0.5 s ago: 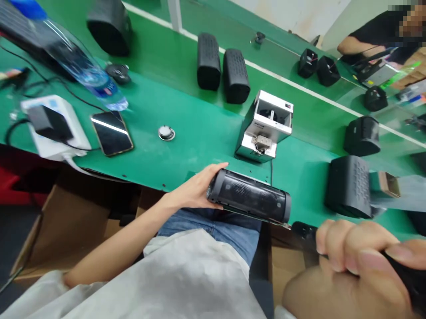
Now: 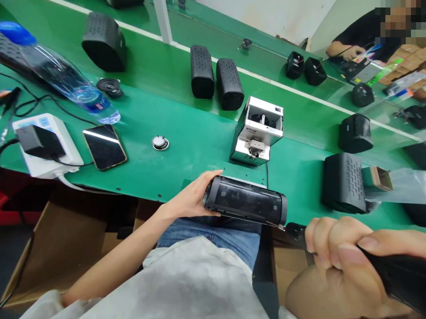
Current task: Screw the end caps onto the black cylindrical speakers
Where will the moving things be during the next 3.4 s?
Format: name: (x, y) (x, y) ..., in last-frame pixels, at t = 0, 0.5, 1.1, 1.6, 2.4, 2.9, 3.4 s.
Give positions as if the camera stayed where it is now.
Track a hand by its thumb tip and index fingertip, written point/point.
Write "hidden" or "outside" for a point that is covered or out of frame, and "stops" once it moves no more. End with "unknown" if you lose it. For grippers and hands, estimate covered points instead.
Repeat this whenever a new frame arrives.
black electric screwdriver: (366, 261) (400, 152) (403, 89) (403, 162) (404, 267) outside hidden
black cylindrical speaker: (246, 201) (244, 200) (244, 199) (243, 199) (242, 200) (240, 200) (284, 191)
left hand: (221, 215)/(224, 171) (218, 214)/(222, 169) (218, 212)/(222, 168) (221, 215)/(220, 165) (216, 210)/(221, 175) (211, 207)/(216, 167) (264, 187)/(256, 181)
right hand: (326, 238)/(368, 246) outside (339, 71)/(349, 90) unknown

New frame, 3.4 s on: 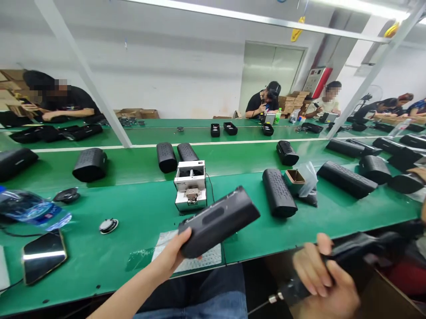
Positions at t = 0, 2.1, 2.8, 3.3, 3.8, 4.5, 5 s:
black electric screwdriver: hidden (275, 239) (279, 243) (304, 250) (197, 170) (183, 154) (142, 191)
black cylindrical speaker: (218, 222) (240, 154) stops
black cylindrical speaker: (188, 154) (195, 138) (198, 224) (209, 238) (218, 250) (223, 253) (227, 250)
left hand: (191, 225)/(201, 223) (194, 133)/(192, 144) (176, 253)/(191, 216) (171, 271)/(184, 239) (172, 277)/(167, 228) (174, 280)/(166, 223) (175, 281)/(169, 227)

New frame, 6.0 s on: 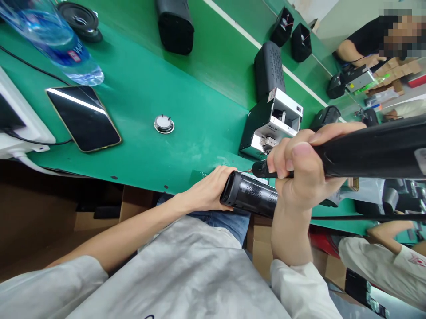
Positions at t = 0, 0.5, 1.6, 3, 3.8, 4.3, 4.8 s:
black electric screwdriver: (346, 155) outside (417, 183) outside (411, 120) (406, 153) (402, 186)
left hand: (236, 208)/(242, 178) (230, 204)/(239, 172) stops
right hand: (292, 135)/(312, 144) outside outside (421, 107)/outside (387, 105)/(401, 103) unknown

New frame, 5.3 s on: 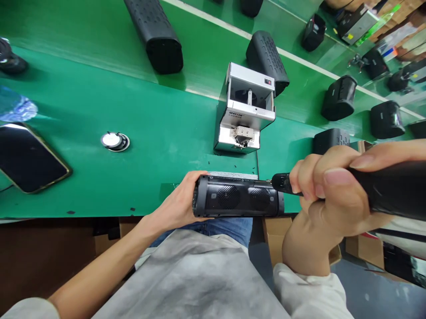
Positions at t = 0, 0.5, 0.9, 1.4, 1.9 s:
black electric screwdriver: (359, 186) outside hidden hidden hidden
right hand: (321, 167)/(376, 162) (314, 164)/(338, 164) unknown

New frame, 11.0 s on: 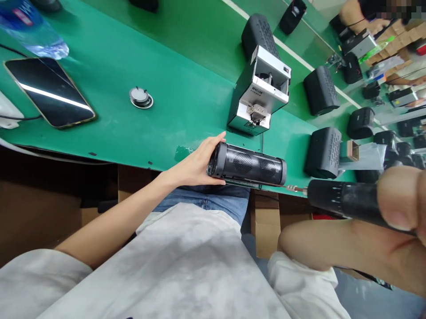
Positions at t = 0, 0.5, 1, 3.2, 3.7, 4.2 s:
black electric screwdriver: hidden hidden (367, 177) outside (345, 193) outside
black cylindrical speaker: (248, 167) (247, 167) (248, 168) (246, 165) (242, 164) (239, 164)
left hand: (226, 187)/(228, 132) (224, 184)/(228, 134) (223, 183)/(230, 136) (224, 178)/(223, 131) unknown

